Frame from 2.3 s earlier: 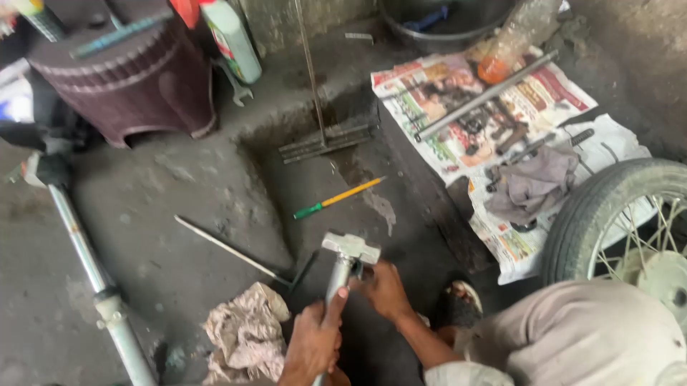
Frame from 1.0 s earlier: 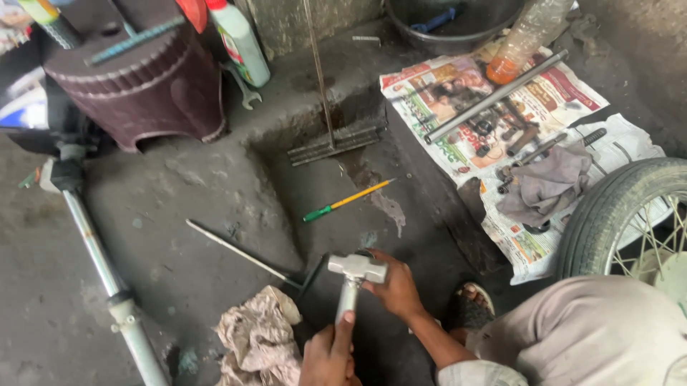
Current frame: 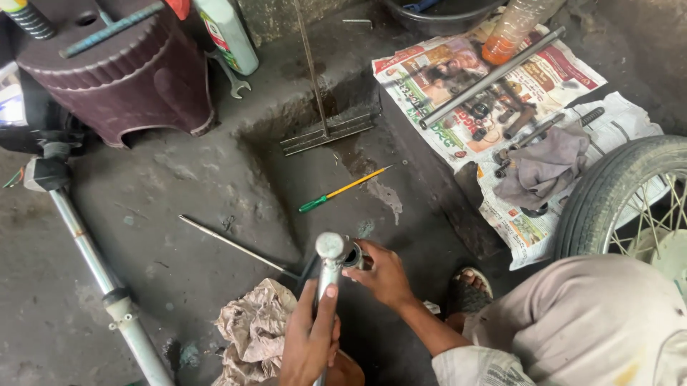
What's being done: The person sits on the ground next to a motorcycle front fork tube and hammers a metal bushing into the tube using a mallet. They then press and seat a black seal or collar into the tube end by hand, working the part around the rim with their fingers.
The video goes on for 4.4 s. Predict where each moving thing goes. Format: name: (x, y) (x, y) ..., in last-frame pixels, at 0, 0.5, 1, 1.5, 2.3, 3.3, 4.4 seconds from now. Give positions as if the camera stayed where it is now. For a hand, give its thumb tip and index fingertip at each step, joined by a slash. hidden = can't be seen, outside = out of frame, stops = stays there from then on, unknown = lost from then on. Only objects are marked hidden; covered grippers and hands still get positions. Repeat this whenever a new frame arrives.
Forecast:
silver metal hammer: (328, 277) (330, 281) (332, 283) (331, 278) (328, 284) (324, 263) (343, 260)
metal fork outer tube: (353, 256) (352, 256) (356, 259) (354, 265) (350, 263) (385, 254) (368, 258)
left hand: (331, 287)/(338, 286) (335, 291)/(340, 293) (334, 295)/(336, 299) (335, 292)/(328, 287) (334, 294)/(335, 299) (330, 280)/(316, 257) (391, 265)/(370, 246)
right hand: (344, 270)/(349, 243) (344, 271)/(348, 241) (348, 270)/(349, 242) (343, 276)/(343, 249) (344, 276)/(349, 244) (373, 265)/(382, 250) (515, 204)/(521, 198)

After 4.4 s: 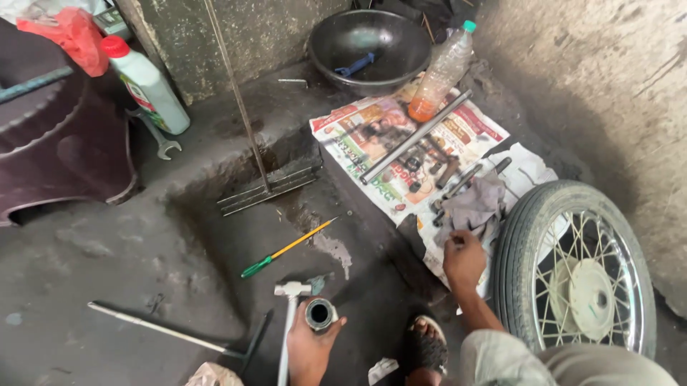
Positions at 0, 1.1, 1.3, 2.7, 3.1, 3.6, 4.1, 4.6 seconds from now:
silver metal hammer: (290, 320) (290, 320) (290, 320) (290, 320) (290, 320) (290, 320) (289, 311) (287, 301)
metal fork outer tube: (319, 315) (331, 303) (334, 303) (334, 308) (335, 307) (341, 301) (333, 298) (332, 289)
black ring seal: (413, 163) (403, 148) (398, 172) (313, 320) (315, 318) (328, 305) (329, 293) (334, 288)
left hand: (343, 320)/(319, 302) (352, 307)/(326, 288) (354, 307)/(327, 290) (352, 307)/(326, 295) (353, 307)/(326, 296) (343, 326)/(320, 291) unknown
right hand: (449, 240)/(454, 233) (427, 155)/(413, 156) (432, 177)/(414, 174) (335, 327)/(326, 293) (334, 326)/(326, 292) (330, 320)/(338, 282) (325, 312)/(331, 277) (325, 297)/(330, 269)

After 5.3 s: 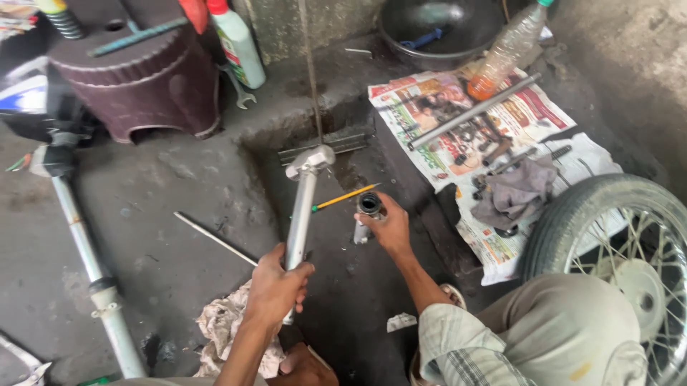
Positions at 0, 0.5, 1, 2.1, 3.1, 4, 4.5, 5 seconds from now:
silver metal hammer: (304, 204) (312, 223) (306, 242) (293, 246) (338, 220) (359, 215) (362, 215) (379, 165)
left hand: (310, 265)/(303, 256) (309, 299)/(284, 274) (306, 310)/(287, 283) (303, 309)/(288, 287) (342, 261)/(315, 242) (349, 251)/(331, 242) (342, 257)/(332, 238) (367, 227)/(358, 205)

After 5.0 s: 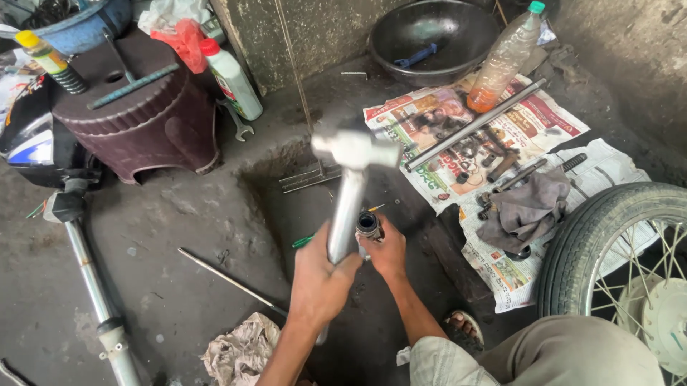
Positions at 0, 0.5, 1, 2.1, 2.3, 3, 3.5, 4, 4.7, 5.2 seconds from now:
silver metal hammer: (348, 198) (351, 236) (315, 258) (301, 253) (301, 253) (301, 253) (301, 253) (325, 296) (328, 231) (344, 237)
black ring seal: (367, 222) (354, 250) (340, 281) (352, 288) (353, 289) (361, 221) (365, 226) (373, 227) (367, 222) (368, 224)
left hand: (355, 257)/(347, 234) (347, 280)/(338, 267) (328, 296)/(312, 280) (350, 303)/(353, 295) (351, 296)/(350, 291) (358, 231)/(347, 208) (368, 237)/(354, 212) (339, 336)/(319, 323) (336, 288)/(334, 271) (339, 289)/(327, 275)

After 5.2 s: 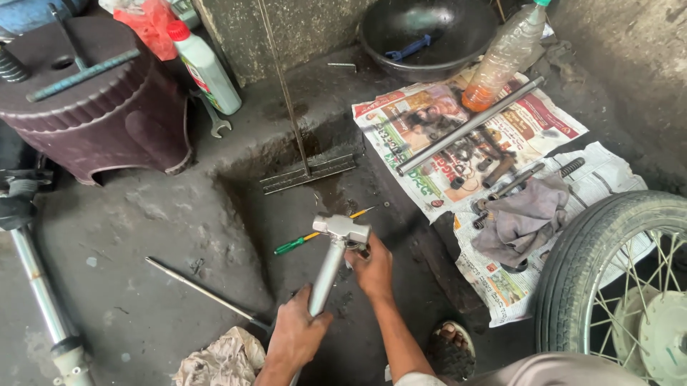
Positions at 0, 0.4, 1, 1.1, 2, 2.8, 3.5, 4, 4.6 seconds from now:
silver metal hammer: (332, 261) (332, 249) (328, 244) (321, 250) (316, 308) (310, 331) (310, 331) (324, 318) (318, 317)
black ring seal: (356, 236) (356, 236) (360, 239) (361, 260) (363, 249) (357, 237) (358, 238) stops
left hand: (326, 312)/(313, 295) (327, 312)/(309, 284) (332, 304)/(320, 288) (331, 307)/(318, 282) (323, 319)/(311, 304) (350, 234)/(345, 226) (333, 316)/(313, 310) (333, 352)/(311, 340) (327, 340)/(317, 336)

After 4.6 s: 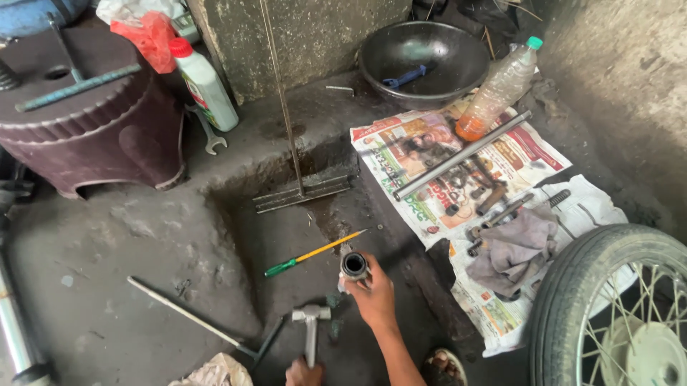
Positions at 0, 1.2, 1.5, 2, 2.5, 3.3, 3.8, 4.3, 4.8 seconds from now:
silver metal hammer: (310, 339) (360, 309) hidden (338, 323) (303, 338) (313, 315) (313, 315) (313, 315) (318, 333)
black ring seal: (354, 264) (346, 270) (343, 272) (351, 275) (430, 327) hidden hidden (349, 267) (350, 270)
left hand: (315, 362)/(305, 358) (336, 341)/(309, 306) (323, 314)/(304, 314) (327, 344)/(320, 335) (309, 366)/(289, 342) (329, 289)/(343, 261) (343, 327)/(355, 312) (358, 281)/(345, 254) (361, 282)/(344, 258)
right hand: (346, 281)/(355, 256) (341, 284)/(350, 268) (335, 288)/(347, 265) (341, 289)/(349, 269) (338, 285)/(349, 260) (335, 290)/(347, 265) (345, 290)/(360, 264) (357, 281)/(353, 254) (358, 283)/(356, 258)

